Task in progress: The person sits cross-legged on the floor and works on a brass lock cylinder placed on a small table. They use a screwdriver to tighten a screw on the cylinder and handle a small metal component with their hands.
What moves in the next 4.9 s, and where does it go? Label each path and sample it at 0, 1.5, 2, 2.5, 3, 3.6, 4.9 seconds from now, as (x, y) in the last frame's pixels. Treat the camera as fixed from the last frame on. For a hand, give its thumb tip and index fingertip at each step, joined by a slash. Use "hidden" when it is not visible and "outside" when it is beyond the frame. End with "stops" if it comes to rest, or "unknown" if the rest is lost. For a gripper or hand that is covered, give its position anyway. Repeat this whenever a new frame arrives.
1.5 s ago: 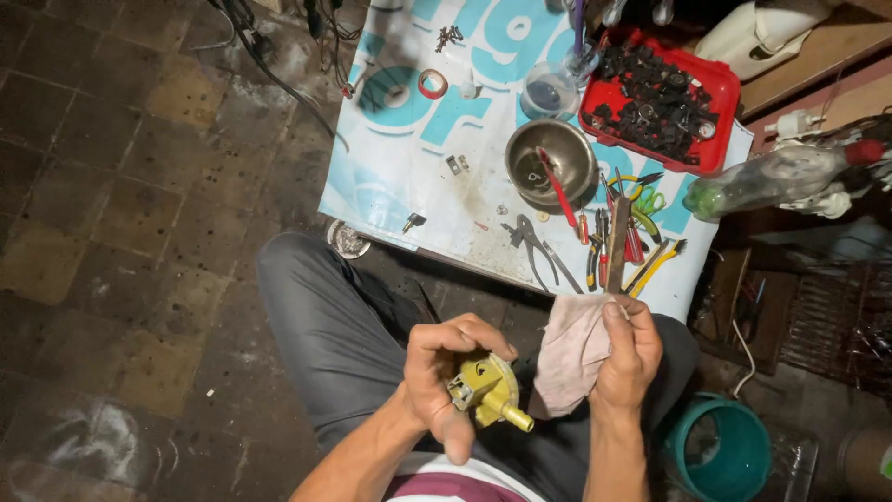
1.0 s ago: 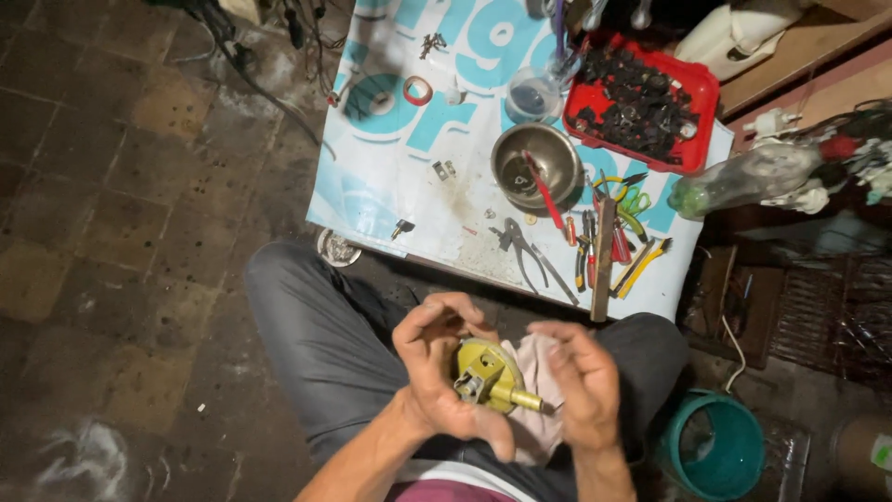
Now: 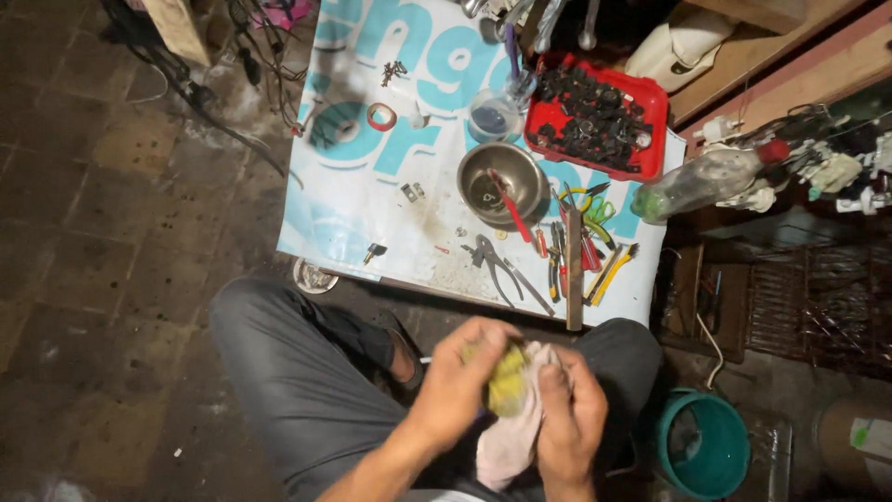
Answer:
yellow and grey metal regulator body: (505, 379) (385, 315) (356, 242) (355, 222) stops
pink cloth rag: (513, 425) (581, 293) (600, 277) stops
red toothbrush: (511, 208) (511, 208) (511, 208) (511, 208) (499, 184) (517, 191) (498, 220)
small metal clip: (417, 190) (417, 190) (417, 190) (417, 190) (427, 181) (441, 169) (485, 203)
left hand: (502, 333)/(519, 342) (379, 305)/(368, 302) (363, 239)/(337, 232) (372, 221)/(336, 216) (405, 181)/(412, 177) (439, 176)/(434, 180) (488, 199)/(498, 204)
right hand: (551, 369)/(537, 357) (638, 252)/(651, 265) (508, 279)/(508, 263) (541, 254)/(540, 246) (504, 199)/(506, 203) (524, 212)/(520, 212) (506, 237)/(500, 230)

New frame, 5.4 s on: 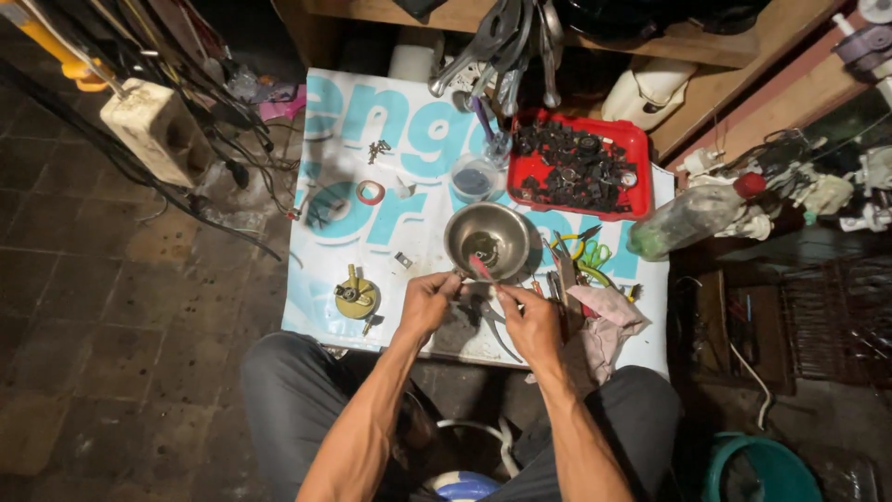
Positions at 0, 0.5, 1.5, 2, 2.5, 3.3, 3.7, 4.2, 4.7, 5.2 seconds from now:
red toothbrush: (489, 276) (495, 276) (492, 271) (490, 270) (509, 267) (501, 277) (492, 278) (506, 280) (488, 286) (498, 280)
small metal clip: (464, 282) hidden hidden (399, 303) stops
small rectangular metal block: (403, 259) (403, 259) (415, 246) (470, 257) (473, 266) (472, 271) (464, 269) (461, 280) (462, 273) (456, 284)
left hand: (461, 277)/(467, 278) (398, 310)/(392, 303) (409, 273)/(414, 252) (478, 256)/(477, 245) (473, 257)/(474, 250) (481, 283)/(485, 269) (476, 275)/(474, 264) (466, 279)/(459, 278) (469, 279)/(462, 257) (458, 288)/(449, 260)
right hand: (502, 295)/(497, 288) (511, 292)/(504, 285) (506, 287)/(500, 282) (504, 289)/(498, 285) (517, 284)/(513, 279) (522, 289)/(517, 288) (510, 291)/(506, 288) (524, 293)/(520, 291) (505, 298)/(499, 293) (517, 294)/(511, 289)

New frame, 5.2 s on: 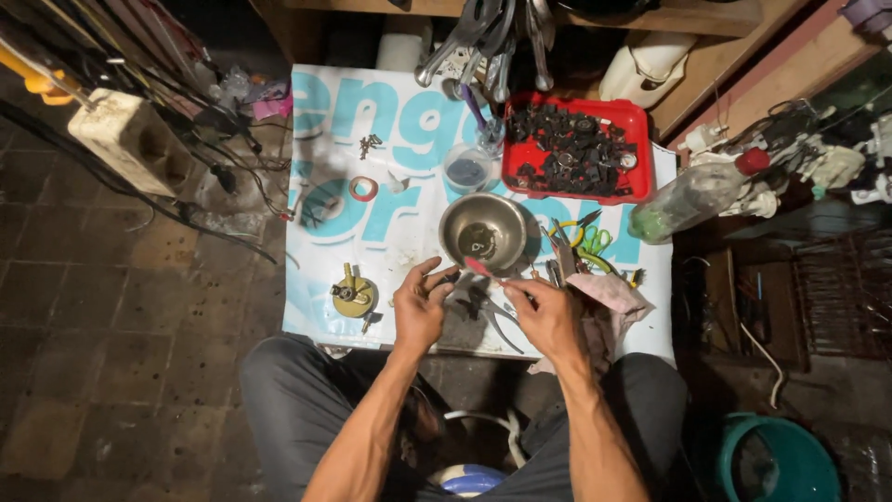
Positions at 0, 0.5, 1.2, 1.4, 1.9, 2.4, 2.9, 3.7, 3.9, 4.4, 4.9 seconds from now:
pink cloth rag: (610, 310) (610, 310) (610, 310) (610, 310) (610, 310) (610, 310) (610, 310) (610, 310) (610, 310) (591, 330) (594, 303)
red toothbrush: (489, 275) (499, 246) (505, 256) stops
small metal clip: (394, 302) (394, 302) (394, 302) (394, 302) (421, 331) (459, 372) (462, 361) hidden hidden hidden hidden
small rectangular metal block: (449, 280) (426, 284) (456, 370) (471, 354) (491, 354) (468, 376) (466, 365) (398, 317) (395, 316) stops
left hand: (449, 285)/(438, 257) (418, 291)/(416, 278) (449, 384)/(450, 371) (404, 343)/(400, 325) (396, 320)/(407, 314) (451, 390)/(461, 383) (456, 394)/(464, 377) (392, 329)/(394, 316) (386, 321)/(387, 316) (521, 345)/(517, 329) (579, 319)/(577, 310)
right hand: (509, 288)/(503, 283) (514, 266)/(509, 258) (460, 375)/(458, 366) (470, 364)/(468, 356) (490, 360)/(490, 355) (472, 371)/(471, 362) (471, 371)/(468, 355) (477, 349)/(477, 335) (503, 343)/(505, 330) (606, 309)/(607, 295) (597, 326)/(592, 319)

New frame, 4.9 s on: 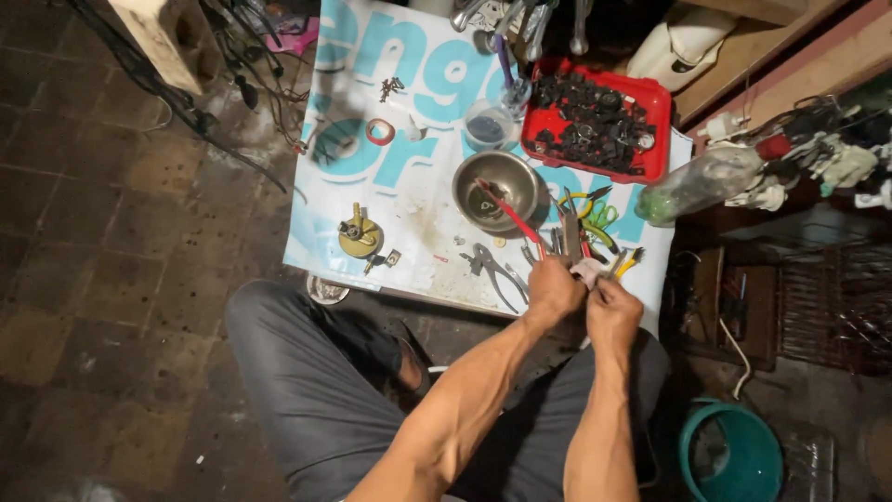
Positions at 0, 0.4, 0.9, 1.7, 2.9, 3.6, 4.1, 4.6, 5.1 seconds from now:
pink cloth rag: (590, 276) (565, 297) (566, 288) (561, 287) (558, 297) (558, 318) (565, 271) (563, 284) (563, 284)
small cream round cap: (499, 241) hidden hidden (552, 267) (551, 271) (533, 272) (519, 273) hidden hidden
left hand: (580, 280)/(578, 272) (512, 264)/(505, 249) (507, 250)/(510, 249) (549, 270)/(550, 263) (552, 275)/(549, 269) (559, 291)/(566, 293) (517, 273)/(521, 265) (464, 280)/(469, 281) (381, 237)/(321, 225)
right hand: (594, 291)/(590, 283) (584, 280)/(590, 266) (573, 272)/(570, 269) (575, 268)/(563, 269) (556, 274)/(558, 266) (564, 300)/(558, 295) (580, 276)/(604, 256) (514, 280)/(516, 267) (457, 257)/(472, 242)

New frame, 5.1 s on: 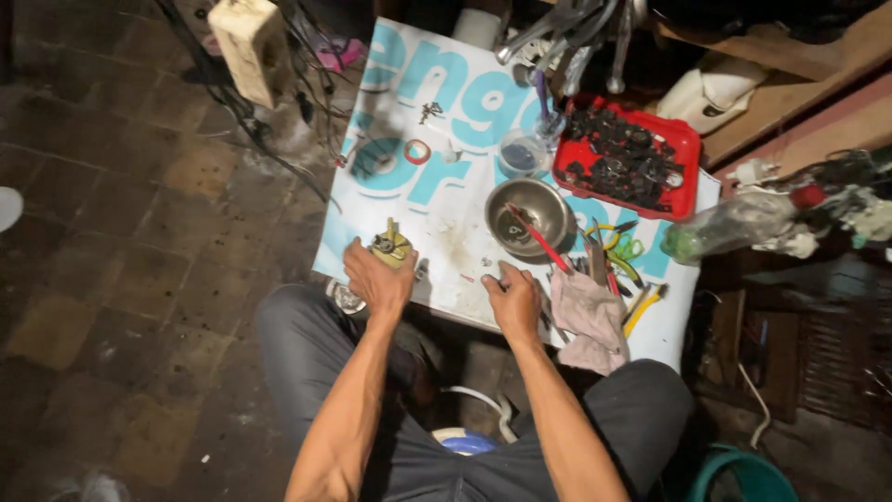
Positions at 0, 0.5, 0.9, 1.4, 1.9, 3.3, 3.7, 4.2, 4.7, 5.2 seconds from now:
yellow and grey metal regulator body: (392, 251) (390, 241) (445, 294) (475, 347) (476, 348) (473, 342) (467, 339) (477, 344) stops
small cream round cap: hidden hidden hidden hidden hidden (534, 369) (527, 351) (482, 348) stops
small metal spring: (486, 261) (483, 283) (479, 309) (472, 356) (468, 355) (473, 344) (468, 339) (480, 346) stops
left hand: (414, 254)/(358, 238) (393, 238)/(373, 231) (414, 289)/(442, 260) (454, 327)/(482, 318) (451, 327)/(480, 320) (445, 324)/(479, 312) (438, 322)/(471, 309) (446, 324)/(480, 310) stops
right hand: (485, 279)/(500, 266) (485, 262)/(490, 254) (508, 302)/(515, 284) (479, 368)/(479, 361) (471, 366)/(467, 357) (512, 356)/(518, 341) (521, 352)/(517, 333) (485, 354)/(491, 335) (478, 364)/(489, 342) (477, 356)/(486, 332)

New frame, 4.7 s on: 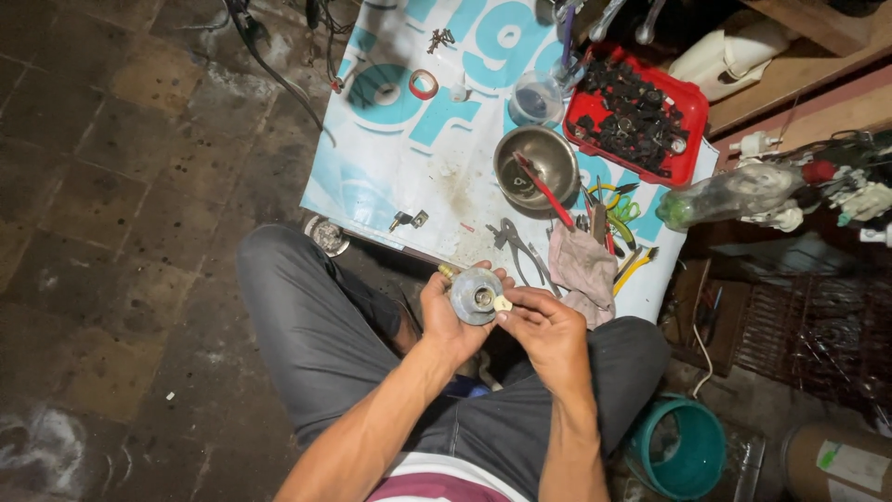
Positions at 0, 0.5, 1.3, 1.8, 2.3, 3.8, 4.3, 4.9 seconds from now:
yellow and grey metal regulator body: (477, 296) (475, 295) (476, 296) (477, 296) (475, 297) (472, 295) (504, 313) (509, 327)
small cream round cap: (502, 303) (506, 297) (486, 297) (489, 296) (486, 297) (490, 301) (520, 327) (522, 338)
left hand: (455, 272)/(488, 262) (454, 274)/(488, 262) (455, 275)/(488, 264) (457, 275)/(489, 263) (457, 274)/(492, 259) (444, 277)/(474, 260) (482, 284)/(504, 271) (517, 346)/(501, 307)
right hand: (495, 314)/(507, 293) (499, 307)/(511, 283) (485, 307)/(489, 300) (488, 305)/(489, 298) (485, 307)/(487, 301) (488, 307)/(491, 298) (511, 330)/(530, 311) (514, 348)/(529, 332)

